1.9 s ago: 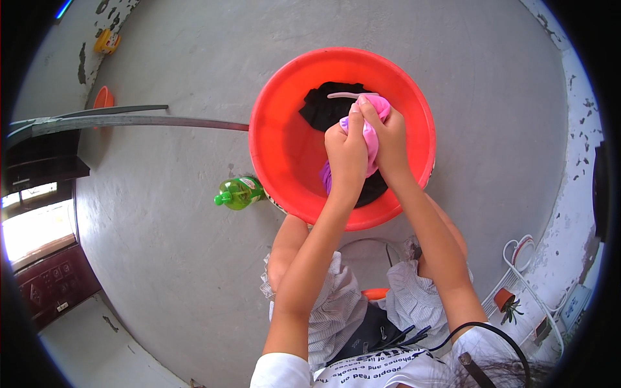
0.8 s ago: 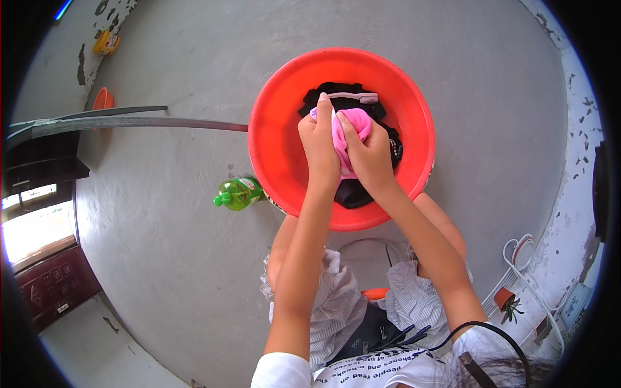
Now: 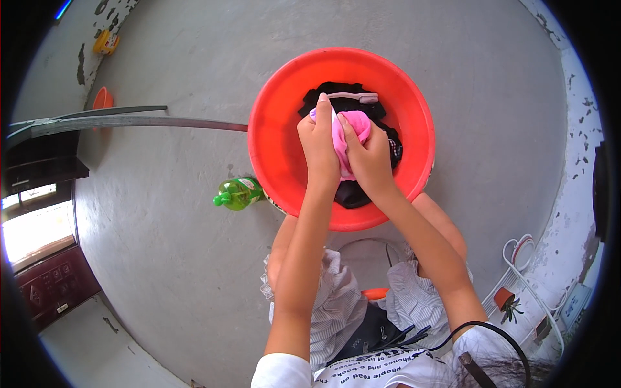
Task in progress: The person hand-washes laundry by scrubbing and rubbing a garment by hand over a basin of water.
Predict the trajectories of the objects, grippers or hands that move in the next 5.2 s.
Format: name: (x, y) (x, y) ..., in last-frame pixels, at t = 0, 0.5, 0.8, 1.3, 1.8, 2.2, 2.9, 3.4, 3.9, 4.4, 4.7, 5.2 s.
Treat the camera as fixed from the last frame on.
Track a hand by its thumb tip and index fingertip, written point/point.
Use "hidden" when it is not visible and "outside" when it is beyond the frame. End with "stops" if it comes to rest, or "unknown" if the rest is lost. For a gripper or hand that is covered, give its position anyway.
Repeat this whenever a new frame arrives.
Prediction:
pink garment: (346, 139) (361, 135) (345, 141) (361, 135) (351, 138) (359, 134) (360, 134) (358, 136) (345, 140) (358, 136) (345, 140) (362, 134)
left hand: (326, 99)/(334, 124) (344, 108)/(358, 129) (319, 96)/(331, 127) (346, 109)/(358, 133) (333, 101)/(343, 130) (342, 104)/(354, 129) (344, 108)/(356, 131) (343, 105)/(354, 132) (325, 97)/(330, 127) (343, 110)/(353, 134) (322, 101)/(331, 131) (345, 106)/(357, 131)
right hand: (340, 120)/(340, 129) (357, 106)/(353, 122) (339, 123)/(339, 131) (356, 107)/(352, 122) (349, 115)/(347, 127) (356, 104)/(354, 121) (357, 106)/(353, 120) (355, 109)/(351, 125) (341, 122)/(340, 130) (354, 109)/(350, 122) (340, 124)/(340, 132) (359, 106)/(355, 121)

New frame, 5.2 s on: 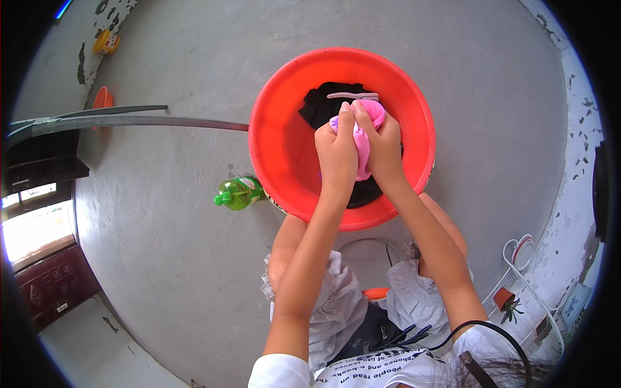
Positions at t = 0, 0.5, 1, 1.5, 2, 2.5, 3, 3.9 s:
pink garment: (362, 134) (365, 134) (345, 140) (364, 132) (362, 135) (346, 141) (364, 132) (357, 137)
left hand: (345, 106)/(358, 131) (348, 107)/(361, 129) (321, 99)/(331, 131) (346, 106)/(359, 133) (345, 104)/(359, 130) (322, 98)/(333, 128) (347, 109)/(360, 136) (340, 106)/(351, 134)
right hand: (359, 106)/(356, 121) (360, 105)/(355, 119) (340, 125)/(340, 132) (359, 103)/(357, 120) (359, 108)/(355, 122) (342, 124)/(340, 131) (359, 104)/(357, 122) (354, 110)/(350, 123)

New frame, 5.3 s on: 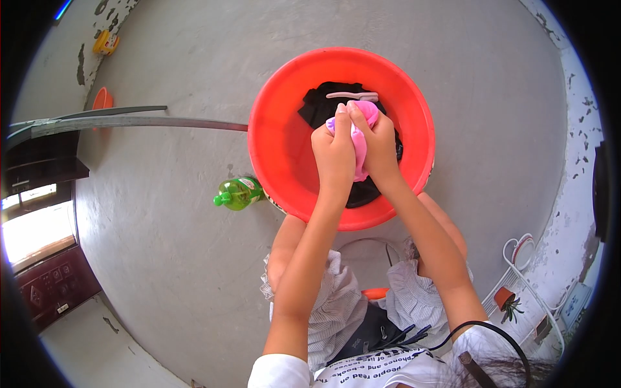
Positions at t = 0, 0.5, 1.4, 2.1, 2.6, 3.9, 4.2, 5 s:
left hand: (343, 108)/(353, 135) (335, 102)/(344, 130) (352, 110)/(365, 130) (345, 108)/(356, 132) (326, 98)/(336, 125) (340, 99)/(351, 123) (337, 99)/(347, 125) (342, 99)/(353, 125)
right hand: (352, 106)/(349, 121) (350, 113)/(348, 125) (360, 104)/(354, 115) (355, 107)/(352, 122) (344, 118)/(342, 127) (356, 103)/(350, 116) (352, 112)/(349, 125) (355, 109)/(350, 120)

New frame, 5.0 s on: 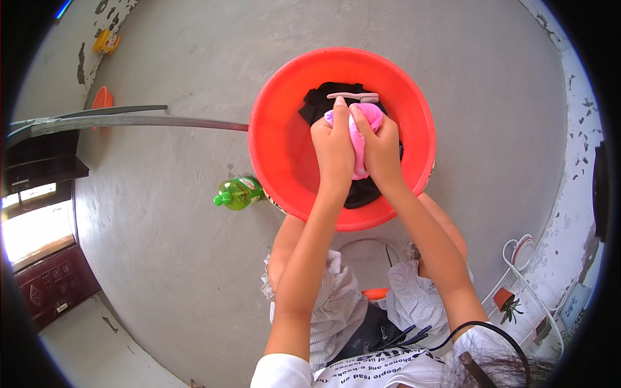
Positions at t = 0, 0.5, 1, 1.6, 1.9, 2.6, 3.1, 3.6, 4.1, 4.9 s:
left hand: (343, 99)/(354, 126) (333, 97)/(342, 124) (350, 108)/(362, 130) (344, 103)/(355, 131) (346, 106)/(356, 132) (351, 108)/(362, 134) (339, 99)/(351, 125) (329, 97)/(340, 123) (350, 108)/(363, 131) (344, 105)/(358, 126)

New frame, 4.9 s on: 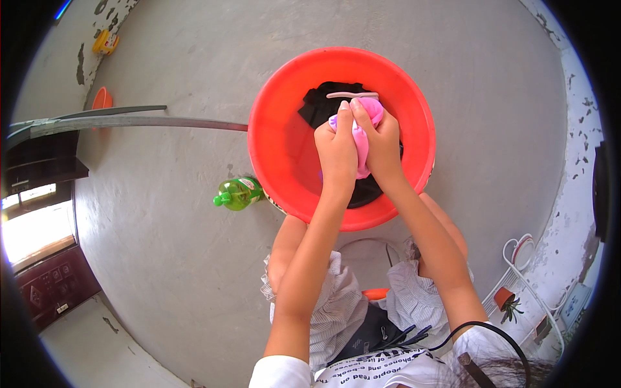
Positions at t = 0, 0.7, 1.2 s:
left hand: (344, 106)/(358, 126) (348, 109)/(361, 129) (333, 103)/(340, 130)
right hand: (357, 103)/(354, 119) (358, 105)/(356, 120) (348, 116)/(346, 128)

